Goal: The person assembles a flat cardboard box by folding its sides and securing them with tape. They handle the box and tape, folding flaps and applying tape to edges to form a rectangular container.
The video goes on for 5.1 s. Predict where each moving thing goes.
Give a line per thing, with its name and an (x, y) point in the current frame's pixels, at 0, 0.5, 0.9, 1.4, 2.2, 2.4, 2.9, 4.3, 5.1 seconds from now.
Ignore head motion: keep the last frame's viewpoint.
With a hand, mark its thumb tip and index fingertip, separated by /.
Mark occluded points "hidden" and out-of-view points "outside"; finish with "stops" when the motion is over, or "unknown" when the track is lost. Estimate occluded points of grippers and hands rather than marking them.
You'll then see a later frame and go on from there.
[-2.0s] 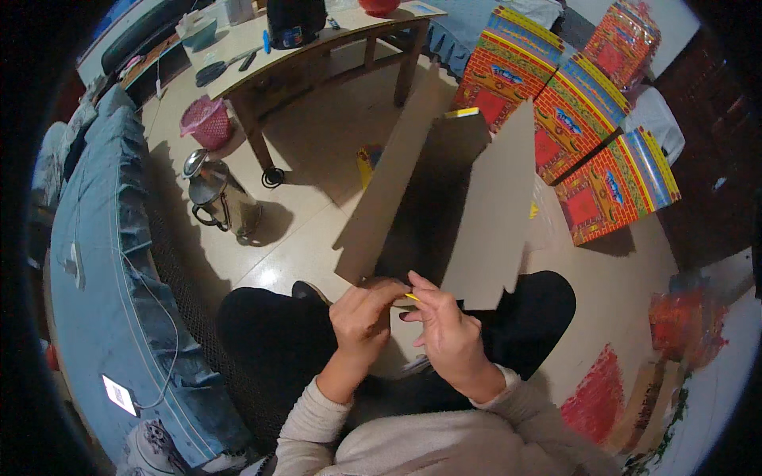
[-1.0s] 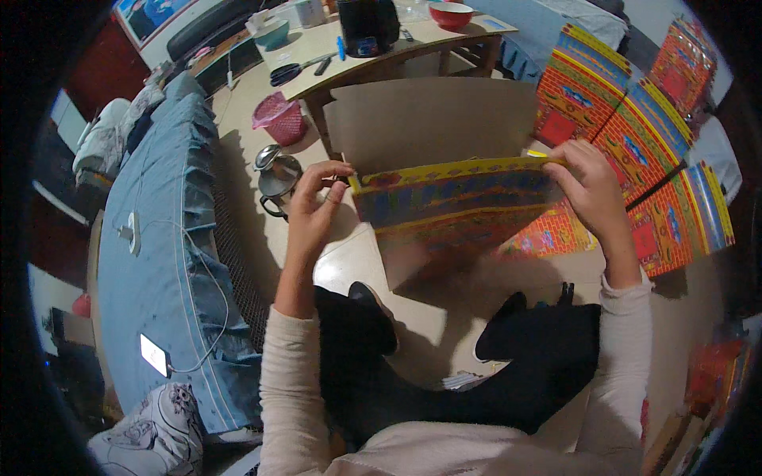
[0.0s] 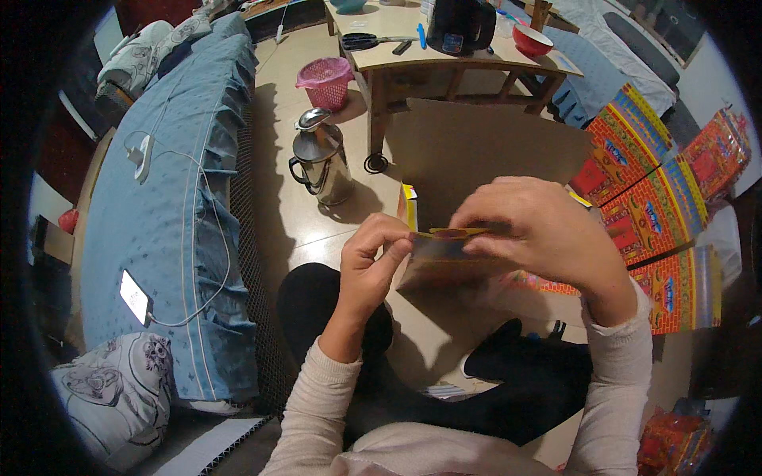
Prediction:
colorful printed cardboard box with open flaps: (482, 202) (479, 199) (486, 203) (487, 204) (484, 209) (471, 204) (512, 227) (499, 233) (473, 235)
left hand: (411, 244)/(409, 242) (428, 236)/(424, 227) (443, 259)/(437, 234) (422, 262)/(421, 254) (327, 213)/(330, 217) (307, 201)/(307, 187) (555, 276)/(558, 251) (582, 275)/(597, 258) (390, 236)/(343, 174)
right hand: (475, 242)/(467, 223) (462, 242)/(455, 228) (462, 247)/(465, 237) (440, 260)/(442, 245) (565, 237)/(574, 215) (543, 243)/(549, 231) (552, 275)/(558, 258) (546, 284)/(545, 282) (556, 276)/(565, 267)

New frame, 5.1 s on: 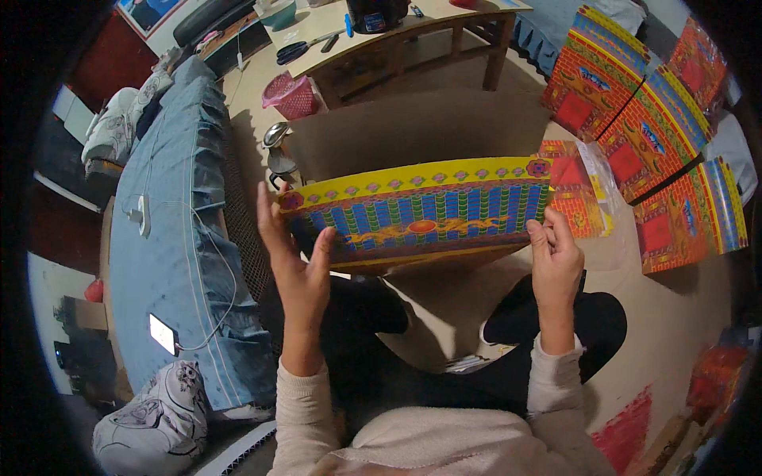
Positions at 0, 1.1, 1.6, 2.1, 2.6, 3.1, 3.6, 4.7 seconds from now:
colorful printed cardboard box with open flaps: (411, 202) (412, 192) (425, 199) (419, 201) (401, 199) (399, 192) (402, 194) (425, 184)
left hand: (328, 226)/(268, 185) (404, 179)/(400, 137) (407, 186)/(411, 164) (430, 193)/(447, 160) (358, 157)/(349, 164) (322, 165)/(332, 175) (303, 192)/(305, 168) (407, 260)/(404, 214)
right hand: (531, 222)/(542, 210) (529, 220)/(544, 194) (529, 230)/(531, 209) (501, 239)/(494, 212) (455, 183)/(469, 162) (484, 170)/(494, 164) (458, 168)/(464, 164) (462, 258)/(459, 207)

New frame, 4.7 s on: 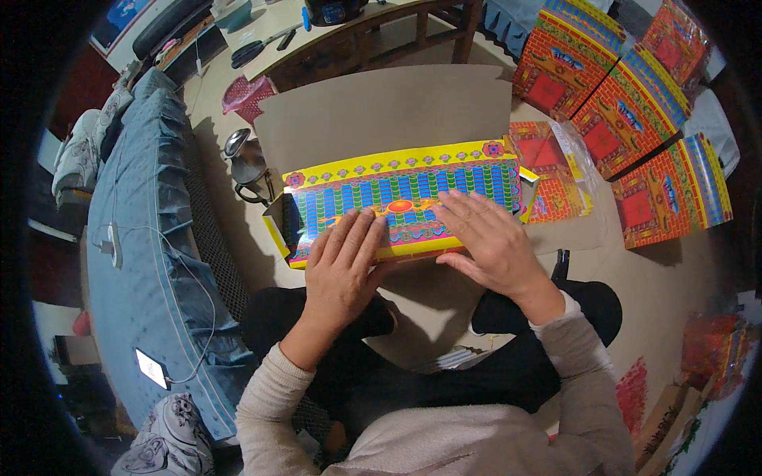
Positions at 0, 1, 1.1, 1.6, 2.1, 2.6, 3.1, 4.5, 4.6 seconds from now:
colorful printed cardboard box with open flaps: (399, 184) (393, 196) (394, 193) (396, 190) (394, 190) (393, 191) (393, 203) (421, 259) (425, 246)
left hand: (387, 267)/(379, 219) (381, 267)/(385, 245) (374, 266)/(378, 243) (333, 269)/(340, 251) (320, 275)/(330, 257) (323, 284)/(335, 265) (298, 273)/(267, 246) (406, 328)/(407, 322) (371, 307)/(371, 304)
right hand: (445, 260)/(438, 207) (457, 255)/(449, 230) (464, 255)/(458, 229) (488, 253)/(493, 234) (503, 250)/(502, 238) (492, 165)/(500, 153) (533, 175)/(535, 168) (480, 183)/(488, 161) (495, 145)/(502, 126)

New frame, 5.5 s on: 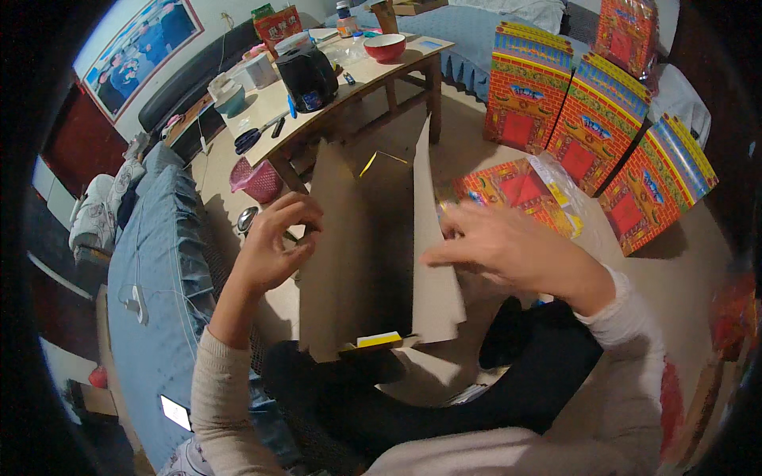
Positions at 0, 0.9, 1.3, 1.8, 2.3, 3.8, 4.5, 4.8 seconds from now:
colorful printed cardboard box with open flaps: (381, 262) (378, 271) (362, 263) (345, 275) (329, 283) (387, 272) (423, 269) (439, 260)
left hand: (312, 234)/(312, 227) (248, 283)/(291, 244) (308, 309)/(306, 304) (297, 308)/(299, 304) (307, 306)/(301, 298) (299, 321)/(291, 312) (484, 256)/(479, 239) (485, 248)/(482, 236)
right hand: (467, 262)/(439, 258) (401, 252)/(401, 241) (381, 272)/(380, 261) (313, 308)/(313, 297) (303, 311)/(298, 302) (527, 239)/(532, 218) (496, 239)/(484, 235) (494, 247)/(496, 231)

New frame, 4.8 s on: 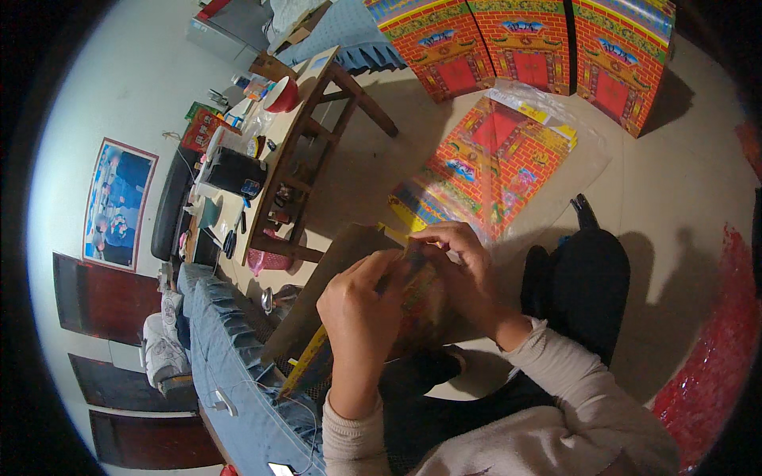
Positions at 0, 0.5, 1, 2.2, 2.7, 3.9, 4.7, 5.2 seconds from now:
colorful printed cardboard box with open flaps: (363, 300) (364, 305) (359, 314) (355, 310) (355, 306) (356, 310) (359, 313) (352, 321)
left hand: (401, 266)/(394, 257) (404, 267)/(401, 256) (411, 260)/(402, 257) (330, 323)/(317, 303) (342, 321)/(329, 294) (342, 309)/(325, 294) (338, 331)/(319, 311) (351, 324)/(325, 302)
right hand: (427, 250)/(420, 233) (421, 265)/(416, 248) (429, 263)/(426, 252) (439, 251)/(443, 235) (445, 243)/(448, 228) (449, 247)/(443, 227) (475, 242)/(463, 221) (427, 277)/(416, 256)

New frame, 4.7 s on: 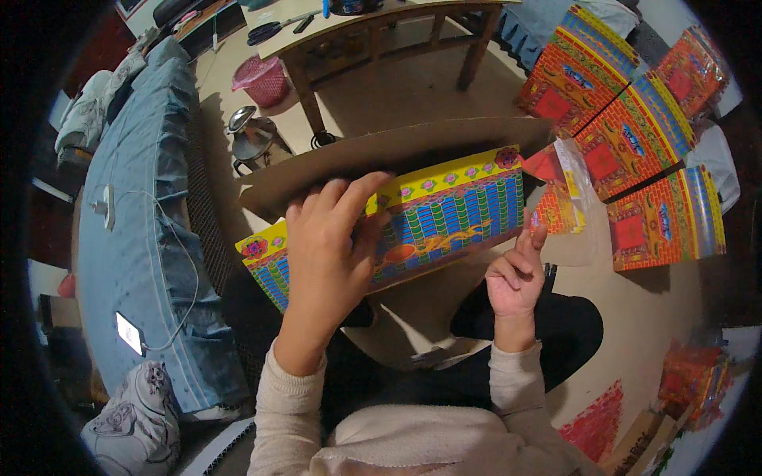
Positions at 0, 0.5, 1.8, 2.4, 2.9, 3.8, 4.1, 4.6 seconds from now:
colorful printed cardboard box with open flaps: (393, 214) (391, 220) (374, 208) (397, 199) (394, 201) (397, 202) (396, 200) (393, 206)
left hand: (377, 220)/(383, 181) (400, 224)/(406, 179) (319, 251)/(295, 188) (378, 281)/(377, 218) (381, 268)/(391, 224) (336, 277)/(348, 250) (331, 281)/(349, 257) (296, 251)/(267, 215)
right hand: (533, 242)/(537, 219) (504, 240)/(517, 217) (439, 183)/(442, 162) (424, 235)/(426, 180) (445, 270)/(422, 210) (478, 261)/(466, 226) (485, 259)/(470, 230) (477, 251)/(471, 225)

